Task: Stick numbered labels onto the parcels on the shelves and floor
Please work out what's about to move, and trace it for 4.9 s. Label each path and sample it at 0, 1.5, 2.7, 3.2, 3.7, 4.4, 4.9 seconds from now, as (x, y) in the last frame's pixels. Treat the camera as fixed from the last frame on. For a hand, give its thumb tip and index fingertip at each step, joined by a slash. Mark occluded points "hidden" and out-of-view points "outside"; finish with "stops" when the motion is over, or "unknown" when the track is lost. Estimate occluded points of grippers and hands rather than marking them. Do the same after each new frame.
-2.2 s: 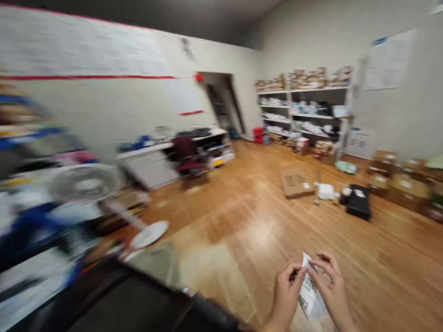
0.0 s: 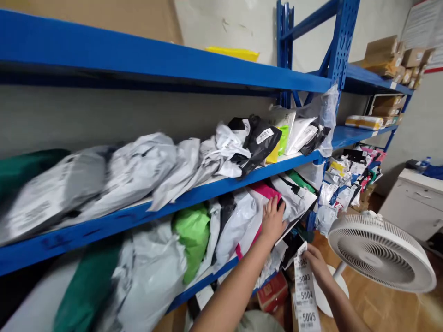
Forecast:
strip of numbered labels: (305, 295) (293, 218) (284, 217) (279, 225) (278, 224) (280, 222) (286, 218)
right hand: (298, 253)/(300, 256) (276, 195)/(279, 198) (285, 201)/(282, 199) (289, 200)/(288, 204) (289, 208)/(285, 207) (275, 209)/(274, 213) (279, 204)/(277, 206)

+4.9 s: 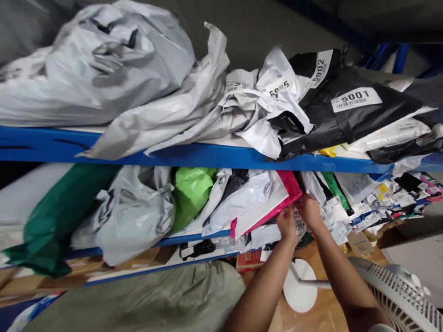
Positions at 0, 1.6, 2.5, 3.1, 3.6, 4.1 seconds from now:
strip of numbered labels: (298, 222) (292, 237) (286, 235) (258, 262) (241, 245) (261, 231)
pink mailer bag: (284, 198) (284, 197) (290, 188) stops
left hand: (292, 204)/(294, 211) (292, 215)/(288, 221) (278, 204)/(277, 213) (260, 229)/(249, 251) (246, 231)/(245, 229) (263, 193)/(261, 196)
right hand: (297, 202)/(294, 202) (291, 195)/(290, 190) (279, 200)/(280, 199) (280, 194)/(279, 195) (269, 221)/(268, 221) (253, 186)/(256, 183)

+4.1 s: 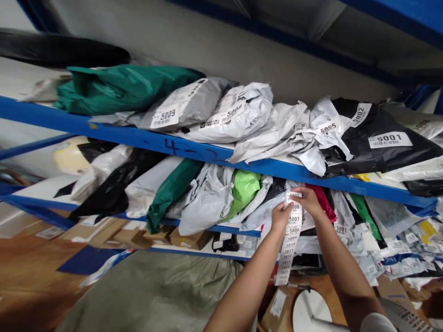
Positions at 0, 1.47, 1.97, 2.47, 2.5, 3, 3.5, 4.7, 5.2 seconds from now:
strip of numbered labels: (290, 235) (282, 223) (286, 220) (283, 220) (285, 222) (263, 220) (269, 228) (252, 211) (255, 210)
left hand: (296, 202)/(293, 204) (276, 196)/(278, 196) unknown

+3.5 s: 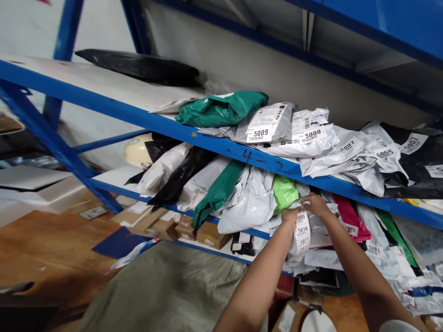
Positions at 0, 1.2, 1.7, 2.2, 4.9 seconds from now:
strip of numbered labels: (301, 234) (289, 215) (291, 215) (296, 231) (230, 242)
right hand: (304, 205)/(300, 204) (289, 196)/(280, 196) (286, 194)/(286, 192) (285, 196)/(288, 193) (242, 201)/(240, 198)

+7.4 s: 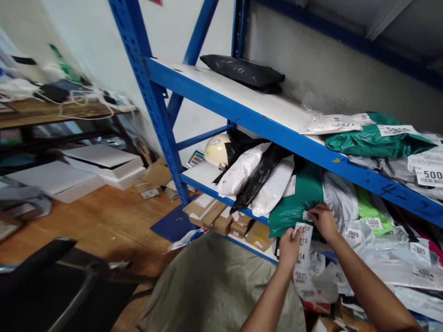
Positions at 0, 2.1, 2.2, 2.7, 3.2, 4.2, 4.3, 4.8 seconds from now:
strip of numbered labels: (302, 254) hidden (274, 235) (246, 240) (256, 221) (262, 218) (260, 221) (261, 215)
right hand: (309, 213)/(307, 216) (277, 193)/(274, 197) (277, 193)/(274, 197) (268, 195)/(261, 194) (263, 199)/(267, 195) (262, 187)/(262, 192) (266, 188)/(266, 195) (267, 189)/(268, 182)

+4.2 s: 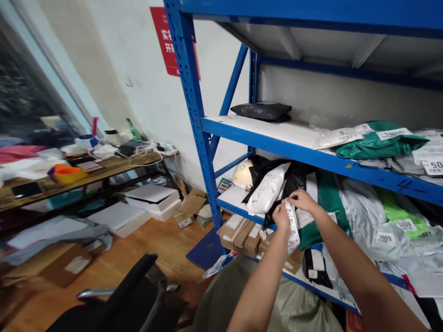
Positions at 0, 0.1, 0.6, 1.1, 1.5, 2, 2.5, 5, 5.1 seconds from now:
strip of numbered labels: (291, 228) (290, 230) (291, 225) (287, 235) (262, 222) (263, 233) (257, 213) (278, 237) (282, 233)
black mailer bag: (293, 183) (293, 183) (293, 183) (293, 183) (293, 183) (293, 183) (293, 183) (281, 203) (280, 203)
left hand: (285, 198)/(287, 209) (279, 199)/(284, 209) (290, 197)/(290, 206) (286, 213)/(280, 229) (264, 202)/(262, 207) (265, 204)/(262, 213) (251, 197)/(256, 204) unknown
right hand: (287, 199)/(288, 203) (291, 200)/(292, 206) (292, 200)/(292, 194) (295, 201)/(292, 196) (266, 197)/(265, 203) (269, 203)/(266, 204) (269, 197)/(277, 196) (286, 203)/(291, 196) (288, 198)/(292, 192)

